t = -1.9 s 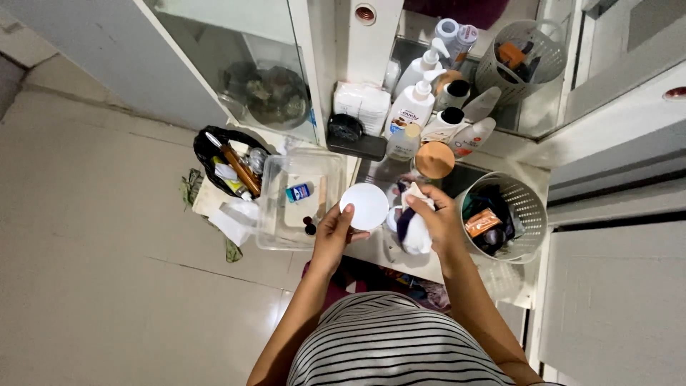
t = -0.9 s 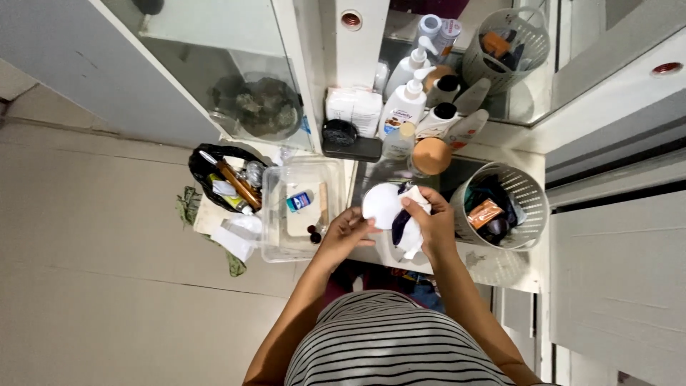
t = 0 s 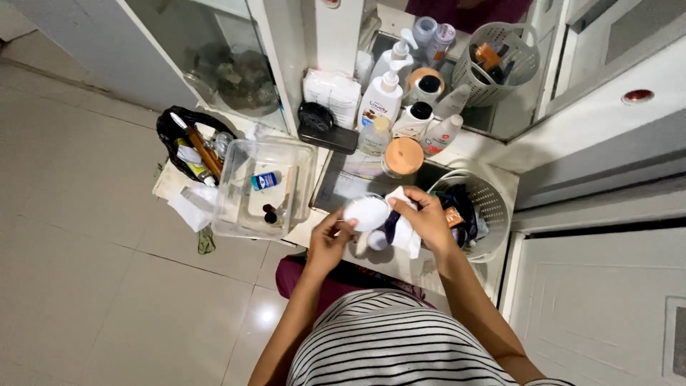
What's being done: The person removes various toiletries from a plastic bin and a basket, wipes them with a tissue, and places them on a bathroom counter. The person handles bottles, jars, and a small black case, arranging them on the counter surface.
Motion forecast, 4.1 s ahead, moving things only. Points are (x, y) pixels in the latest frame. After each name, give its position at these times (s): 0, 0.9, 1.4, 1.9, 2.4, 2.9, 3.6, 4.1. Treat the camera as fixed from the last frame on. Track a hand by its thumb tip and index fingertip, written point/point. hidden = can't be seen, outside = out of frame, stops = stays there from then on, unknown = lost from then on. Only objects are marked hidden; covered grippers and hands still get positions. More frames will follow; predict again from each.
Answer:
round white jar: (366, 212) (416, 162) (408, 154) (400, 147) stops
white and dark purple wiping cloth: (402, 223) (437, 218) (437, 218) (442, 219) (438, 213) (405, 241) (449, 264) (443, 249)
left hand: (356, 220)/(352, 202) (366, 200)/(359, 185) (332, 204)/(329, 195) (335, 206)/(332, 195) (348, 207)/(345, 196) (357, 209)/(355, 198) (414, 245)/(427, 220) (389, 257)/(395, 227)
right hand: (387, 202)/(390, 195) (419, 164)/(426, 150) (409, 153)/(417, 144) (439, 198)/(452, 178) (440, 226)/(447, 208) (420, 254)/(412, 246) (470, 263)/(476, 250) (450, 248)/(465, 240)

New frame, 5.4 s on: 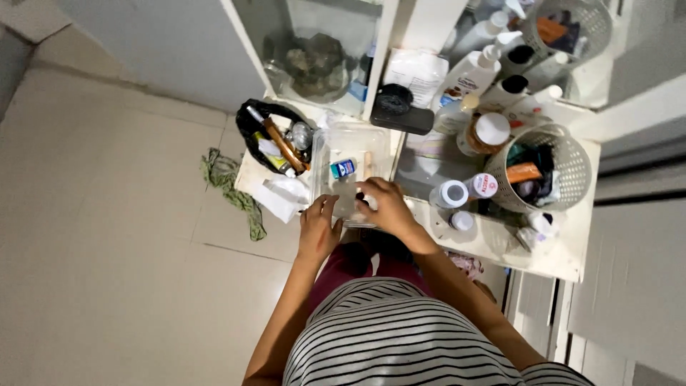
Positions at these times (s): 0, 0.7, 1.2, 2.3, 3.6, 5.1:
white bottle with grey-centred cap: (450, 194) (442, 199) (446, 150) (463, 136) stops
orange and white bottle with red-logo cap: (480, 187) (480, 187) (480, 187) (471, 197) (437, 106) (438, 105)
small white-capped container: (462, 221) (462, 221) (462, 221) (462, 221) (462, 221) (492, 194)
left hand: (341, 223)/(338, 198) (413, 203)/(413, 189) (434, 206)/(428, 194) (450, 209)/(440, 195) (418, 167)/(418, 139) (459, 161)/(446, 137)
right hand: (360, 205)/(354, 185) (450, 201)/(435, 177) (454, 164)/(443, 138) (478, 206)/(466, 187) (453, 125)/(455, 92) (488, 206)/(484, 183)

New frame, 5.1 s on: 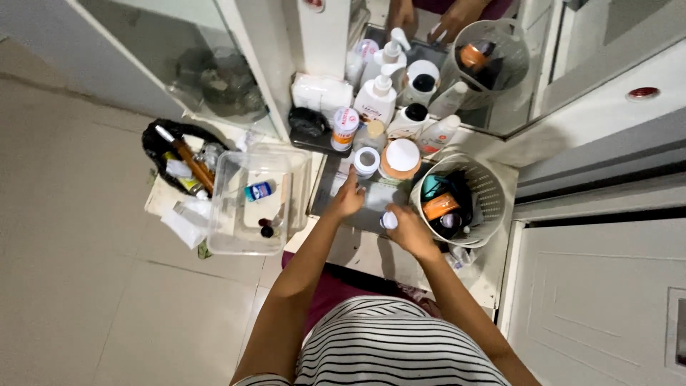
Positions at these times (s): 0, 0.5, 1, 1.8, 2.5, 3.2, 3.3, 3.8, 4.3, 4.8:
small white-capped container: (389, 220) (376, 210) (333, 171) stops
small amber bottle with black cap: (261, 236) (261, 236) (261, 236) (261, 236) (268, 234) (332, 180) (333, 178) (321, 155) stops
small dark red cosmetic bottle: (259, 227) (259, 227) (259, 227) (259, 227) (257, 224) (264, 227) (261, 225) (260, 223) (261, 223) (240, 222)
left hand: (364, 186)/(352, 162) (358, 196)/(348, 172) (240, 211)/(237, 197) (268, 246)/(260, 212) (257, 237)/(257, 219) (263, 239)/(260, 218) (262, 238)/(260, 218) (262, 235)/(260, 216) (264, 233)/(261, 211) (246, 229)/(248, 217)
right hand: (388, 231)/(386, 208) (374, 220)/(373, 197) (335, 183)/(332, 161) (291, 200)/(285, 193) (268, 241)/(262, 230) (338, 185)/(332, 169) (339, 183)/(334, 168) (325, 159)/(320, 147) (320, 165)/(311, 145) (256, 198)/(251, 192)

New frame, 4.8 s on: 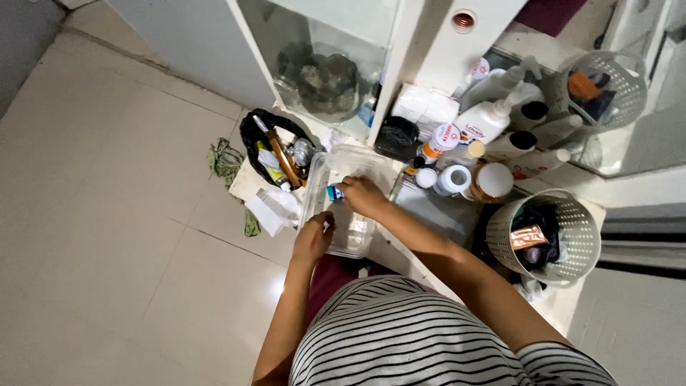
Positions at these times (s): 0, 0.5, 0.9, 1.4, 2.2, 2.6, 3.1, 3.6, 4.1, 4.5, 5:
small blue jar with teal lid: (337, 192) (354, 187) (434, 176) stops
slim beige cosmetic tube: (374, 202) (374, 202) (374, 202) (374, 202) (363, 210) (367, 211) (363, 197) (444, 229) (470, 254) (492, 245) (483, 222)
small dark red cosmetic bottle: (329, 220) (330, 220) (332, 217) (333, 216) (328, 215) (330, 212) (329, 202) (435, 226) (443, 239) (435, 236) (449, 220)
left hand: (333, 227)/(335, 216) (333, 226)/(333, 219) (337, 226)/(335, 214) (339, 224)/(336, 209) (331, 222)/(330, 208) (333, 218)/(331, 205) (337, 205)/(336, 195) (441, 237)/(445, 216) (452, 247)/(449, 232) (443, 243)/(436, 231) (454, 225)/(456, 210)
right hand: (343, 197)/(339, 191) (352, 198)/(350, 175) (431, 186)/(439, 166) (428, 184)/(443, 163) (367, 205)/(359, 198) (364, 197)/(365, 198) (374, 204)/(370, 191) (435, 237)/(431, 223) (471, 252)/(463, 248) (476, 248)/(484, 230) (467, 223)/(474, 207)

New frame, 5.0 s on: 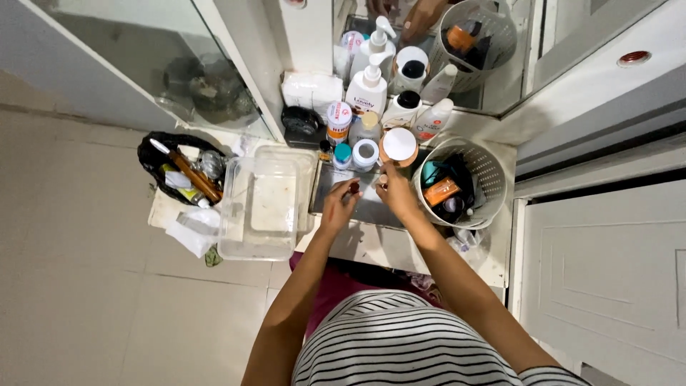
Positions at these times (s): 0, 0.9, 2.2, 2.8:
slim beige cosmetic tube: (383, 182) (382, 180) (377, 169) (377, 169)
small dark red cosmetic bottle: (354, 189) (358, 179) (368, 167) (368, 167)
left hand: (361, 192)/(359, 177) (361, 183)/(362, 174) (361, 203)/(358, 186) (378, 201)/(376, 182)
right hand: (378, 187)/(381, 171) (372, 184)/(379, 183) (386, 214)/(384, 200) (423, 207)/(422, 181)

